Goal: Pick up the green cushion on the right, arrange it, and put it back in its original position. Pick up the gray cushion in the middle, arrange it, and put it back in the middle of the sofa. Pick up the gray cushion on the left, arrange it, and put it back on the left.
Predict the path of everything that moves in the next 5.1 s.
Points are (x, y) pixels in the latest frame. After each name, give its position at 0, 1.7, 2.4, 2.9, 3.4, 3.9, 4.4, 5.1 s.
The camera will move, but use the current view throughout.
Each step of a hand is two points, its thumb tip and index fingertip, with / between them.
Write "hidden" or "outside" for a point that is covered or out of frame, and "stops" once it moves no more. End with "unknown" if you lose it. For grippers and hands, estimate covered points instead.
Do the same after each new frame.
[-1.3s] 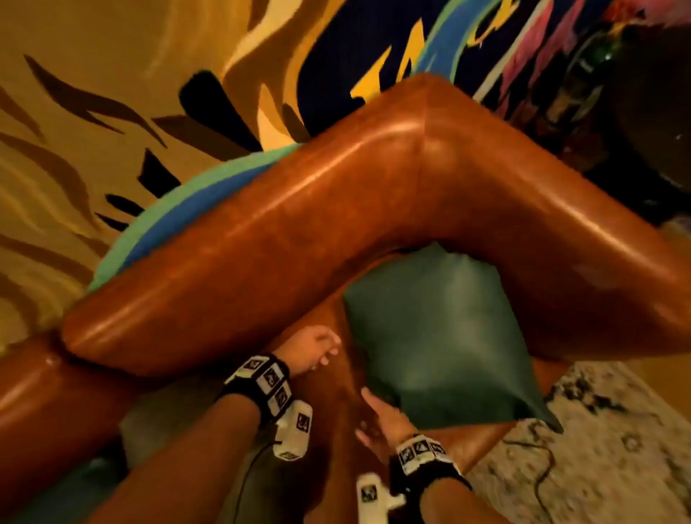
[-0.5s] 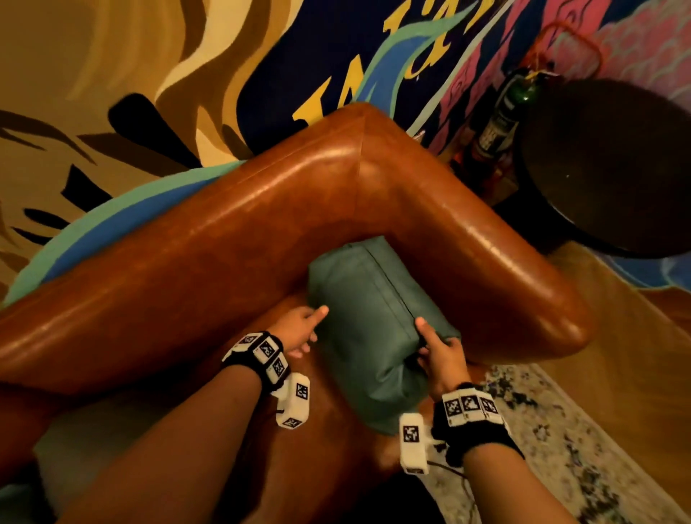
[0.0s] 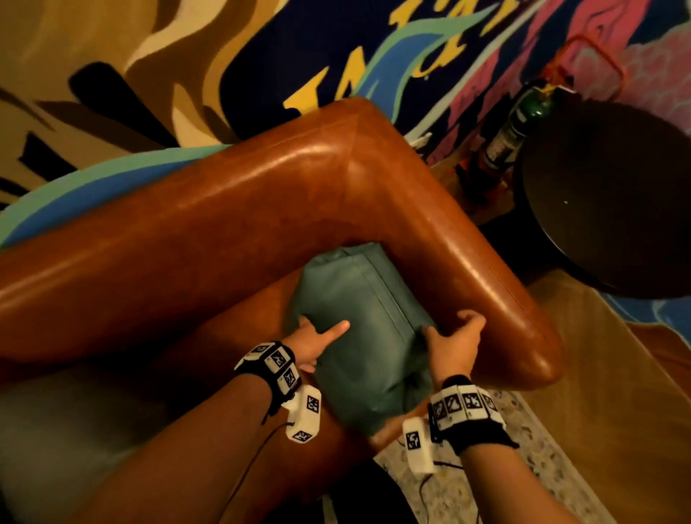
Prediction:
green cushion: (362, 335) (366, 320) (366, 320) (366, 320) (366, 320) (366, 320) hidden hidden
gray cushion: (70, 438) (181, 395) (111, 353) (156, 371) (191, 357) (180, 355) stops
left hand: (345, 319)/(308, 317) (76, 433)/(91, 430) (145, 356)/(161, 351) (113, 393)/(31, 401) (97, 375)/(94, 377) (74, 417)/(82, 400) outside outside
right hand: (422, 326)/(454, 317) (269, 371)/(278, 365) (265, 342)/(271, 337) (188, 356)/(207, 365) (220, 333)/(231, 341) (146, 358)/(141, 343) outside outside

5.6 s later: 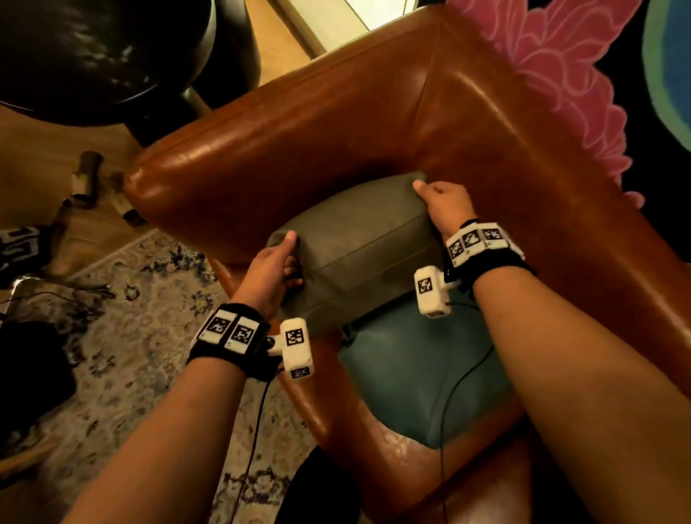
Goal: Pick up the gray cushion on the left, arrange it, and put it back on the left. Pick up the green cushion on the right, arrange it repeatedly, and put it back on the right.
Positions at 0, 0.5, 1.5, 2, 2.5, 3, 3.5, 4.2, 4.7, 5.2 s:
green cushion: (426, 367) (426, 367) (426, 367) (426, 367) (435, 347) (481, 341) (466, 327) (442, 299) (424, 242) (424, 242)
gray cushion: (356, 251) (376, 234) (361, 215) (366, 219) (366, 219) (366, 219) (366, 219) (366, 219) hidden hidden
left hand: (293, 231)/(297, 247) (283, 206)/(301, 215) (281, 215)/(294, 244) (271, 254)/(279, 262) (404, 335)/(364, 337) (444, 399)/(446, 390) (522, 303)/(501, 291) (522, 348)/(521, 325) outside outside
right hand: (410, 184)/(413, 207) (283, 283)/(287, 289) (323, 276)/(331, 245) (475, 241)/(476, 220) (488, 382)/(482, 392) (546, 372)/(551, 348) (587, 396)/(563, 397) (564, 404)/(575, 368) outside outside

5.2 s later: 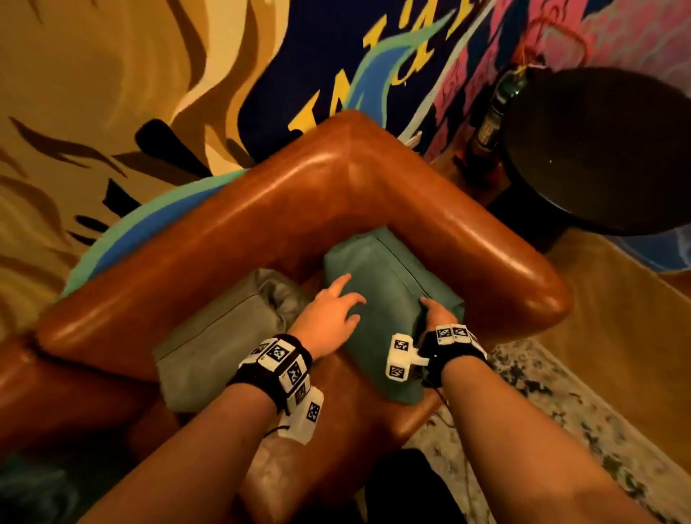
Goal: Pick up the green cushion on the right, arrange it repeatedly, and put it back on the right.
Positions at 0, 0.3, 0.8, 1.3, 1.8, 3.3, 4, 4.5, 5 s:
green cushion: (387, 303) (393, 324) (418, 361) (426, 361) (418, 350) (416, 345) (439, 363) (405, 342) (400, 333)
left hand: (355, 315)/(362, 300) (374, 275)/(369, 245) (421, 329)/(399, 320) (392, 341)/(388, 337) (365, 308)/(362, 304) (381, 252)/(372, 274) (413, 311)/(411, 320) (380, 270)/(358, 288) (381, 277)/(385, 275)
right hand: (414, 294)/(414, 315) (432, 333)/(444, 335) (464, 371)/(476, 369) (496, 399)/(517, 399) (519, 399)/(537, 399) (551, 380)/(530, 385) (400, 319)/(400, 306) (525, 381)/(512, 402) (493, 375)/(489, 366)

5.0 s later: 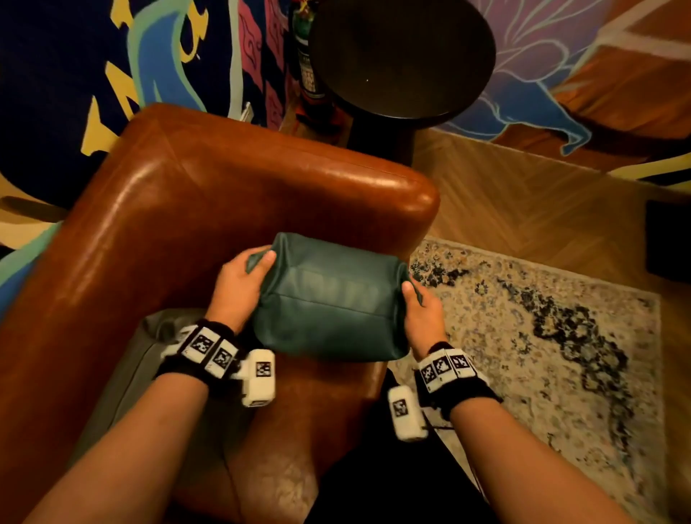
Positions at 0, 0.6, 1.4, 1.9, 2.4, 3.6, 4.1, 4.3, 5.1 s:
green cushion: (333, 297) (348, 294) (340, 272) (306, 282) (332, 283) (356, 296) (352, 294) (353, 293) (372, 283)
left hand: (268, 255)/(271, 251) (283, 246)/(274, 260) (266, 210)/(256, 229) (384, 303)/(391, 300) (244, 233)/(246, 245) (289, 289)/(278, 277) (270, 287)/(263, 276) (256, 279)/(254, 262) (236, 274)/(242, 290)
right hand: (408, 282)/(404, 277) (381, 264)/(399, 245) (451, 271)/(446, 284) (378, 316)/(385, 305) (420, 291)/(418, 303) (428, 274)/(430, 276) (432, 275)/(441, 275) (448, 270)/(448, 276) (307, 262)/(305, 240)

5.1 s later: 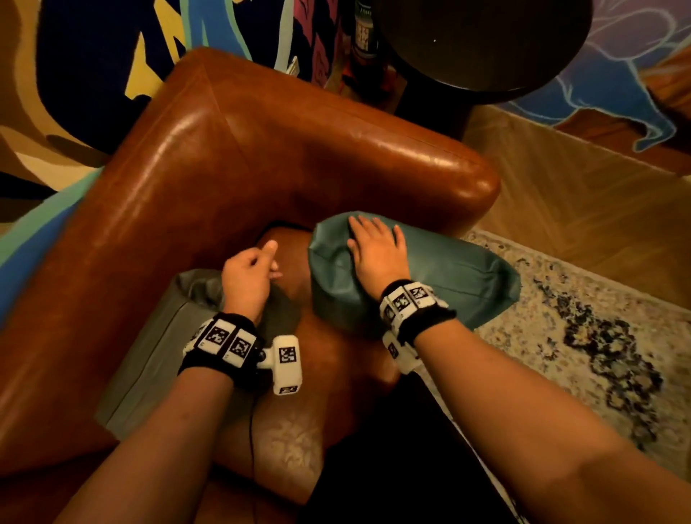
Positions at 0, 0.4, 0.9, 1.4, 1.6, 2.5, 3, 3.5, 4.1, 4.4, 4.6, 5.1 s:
green cushion: (416, 272) (411, 278) (380, 277) (375, 268) (333, 262) (307, 242) (308, 240) (300, 226) (324, 251) (300, 234) (300, 234) (315, 243)
left hand: (275, 244)/(280, 263) (308, 240)/(306, 255) (292, 233)/(287, 258) (272, 216)/(273, 234) (228, 223)/(233, 223) (254, 270)/(268, 260) (283, 260)/(271, 264) (314, 257)/(316, 234) (251, 197)/(251, 202) (218, 184)/(213, 185) (216, 187)/(218, 189) (222, 184)/(225, 181)
right hand: (350, 241)/(349, 216) (336, 218)/(332, 219) (412, 272)/(428, 243) (478, 238)/(478, 265) (387, 195)/(379, 216) (350, 213)/(340, 215) (330, 216)/(320, 214) (312, 241)/(300, 219) (397, 262)/(405, 266) (381, 248)/(391, 254) (380, 245)/(390, 251) (404, 266)/(406, 269)

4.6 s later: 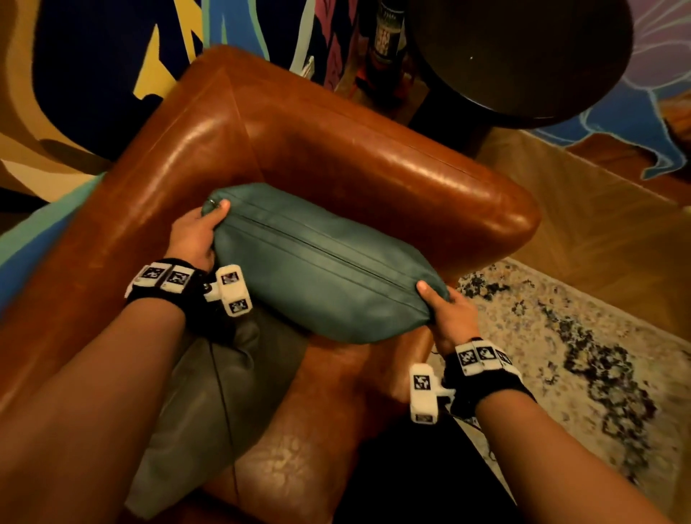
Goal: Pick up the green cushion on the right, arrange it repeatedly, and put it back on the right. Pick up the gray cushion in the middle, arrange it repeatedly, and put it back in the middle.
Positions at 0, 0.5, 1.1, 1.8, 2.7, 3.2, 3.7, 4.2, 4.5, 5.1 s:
green cushion: (322, 263) (337, 273) (332, 279) stops
gray cushion: (221, 400) (221, 400) (158, 454) outside outside outside outside outside outside outside
left hand: (231, 207)/(233, 208) (238, 203)/(240, 200) (143, 436)/(103, 452) outside outside outside outside outside outside outside
right hand: (416, 287)/(418, 287) (436, 307)/(435, 306) (194, 376)/(200, 344) (239, 480)/(242, 424) (254, 435)/(255, 402) (260, 405)/(264, 377) (205, 517)/(164, 494) (250, 434)/(232, 395) (255, 370)/(272, 377) (239, 364)/(256, 364)

